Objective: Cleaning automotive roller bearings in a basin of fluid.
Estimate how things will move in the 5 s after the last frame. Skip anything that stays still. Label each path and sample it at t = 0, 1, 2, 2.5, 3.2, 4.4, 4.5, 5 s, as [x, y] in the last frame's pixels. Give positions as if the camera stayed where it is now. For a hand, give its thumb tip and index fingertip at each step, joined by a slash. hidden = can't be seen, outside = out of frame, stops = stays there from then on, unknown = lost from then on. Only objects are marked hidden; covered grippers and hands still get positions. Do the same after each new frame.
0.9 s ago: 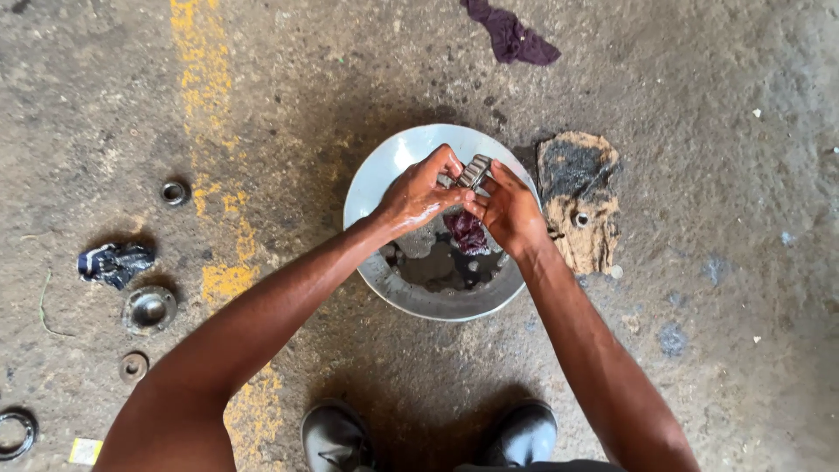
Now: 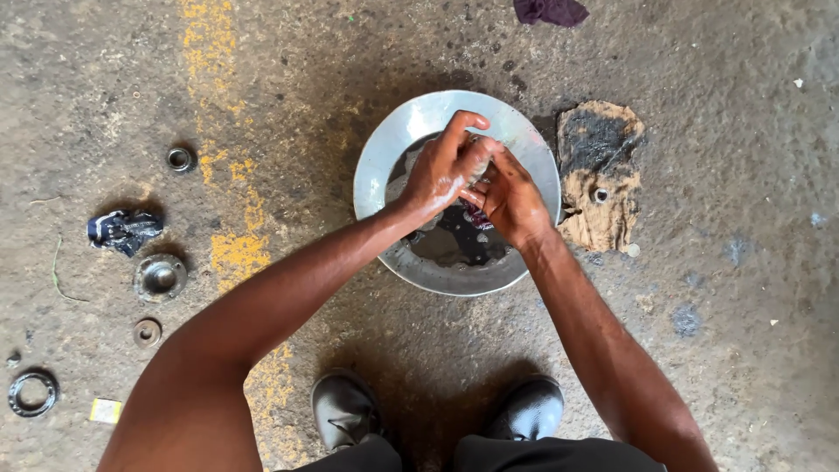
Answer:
steel tapered roller bearing: [478, 163] [452, 166] [447, 157] [418, 152] [394, 120] [454, 89] [456, 93] [451, 100]
left hand: [490, 146]/[481, 128] [457, 136]/[456, 135] [440, 125]/[454, 131] [417, 143]/[410, 127] [359, 122]/[374, 95] [422, 126]/[429, 85] [418, 127]/[426, 85] [403, 116]/[419, 77]
right hand: [498, 146]/[472, 143] [477, 166]/[452, 171] [477, 155]/[459, 153] [440, 149]/[436, 136] [427, 111]/[416, 77] [454, 109]/[442, 113] [455, 115]/[446, 112] [457, 135]/[455, 102]

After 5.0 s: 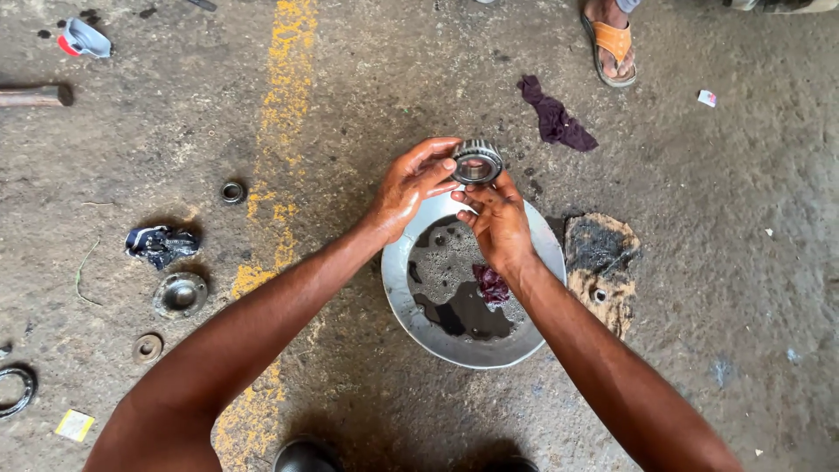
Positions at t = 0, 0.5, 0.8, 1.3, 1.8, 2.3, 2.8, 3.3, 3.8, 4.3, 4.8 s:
steel tapered roller bearing: [476, 163] [470, 158] [464, 165] [435, 175] [430, 175] [425, 181] [424, 192] [439, 239] [445, 239] stops
wet maroon rag: [490, 283] [490, 283] [490, 283] [490, 283] [490, 283] [490, 283] [490, 283] [490, 283] [489, 265] [470, 256] [467, 258]
left hand: [449, 161]/[459, 145] [446, 156]/[452, 144] [452, 164]/[454, 148] [427, 141]/[453, 155] [413, 127]/[448, 164] [407, 136]/[445, 168] [404, 152]/[441, 183] [443, 208]/[453, 230] [450, 229]/[455, 234] [457, 240]/[457, 233] [459, 242]/[466, 233]
right hand: [474, 187]/[475, 168] [484, 183]/[483, 172] [485, 186]/[481, 171] [449, 208]/[445, 179] [462, 222]/[466, 230] [454, 219]/[459, 227] [468, 210]/[457, 197] [489, 264]/[496, 262] [490, 243]/[493, 244] [474, 230]/[469, 231] [472, 226]/[474, 224]

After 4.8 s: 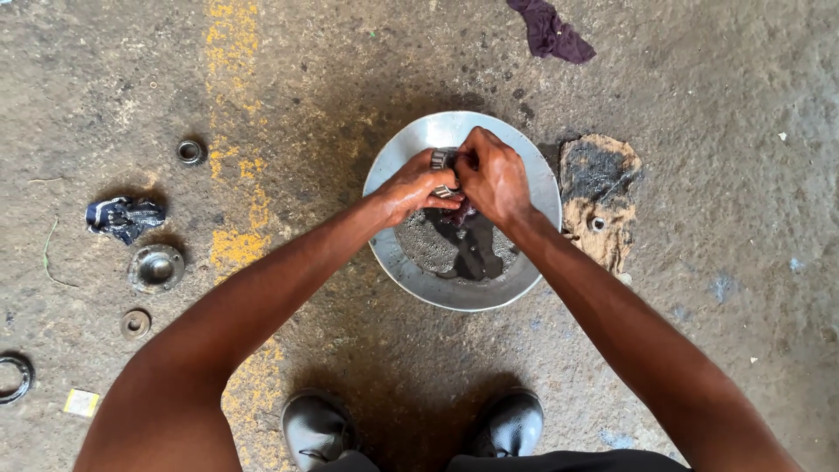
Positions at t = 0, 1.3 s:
steel tapered roller bearing: [444, 174] [434, 146]
wet maroon rag: [460, 205] [435, 199]
left hand: [454, 179]/[462, 167] [421, 121]/[446, 128]
right hand: [468, 159]/[469, 157] [434, 154]/[429, 152]

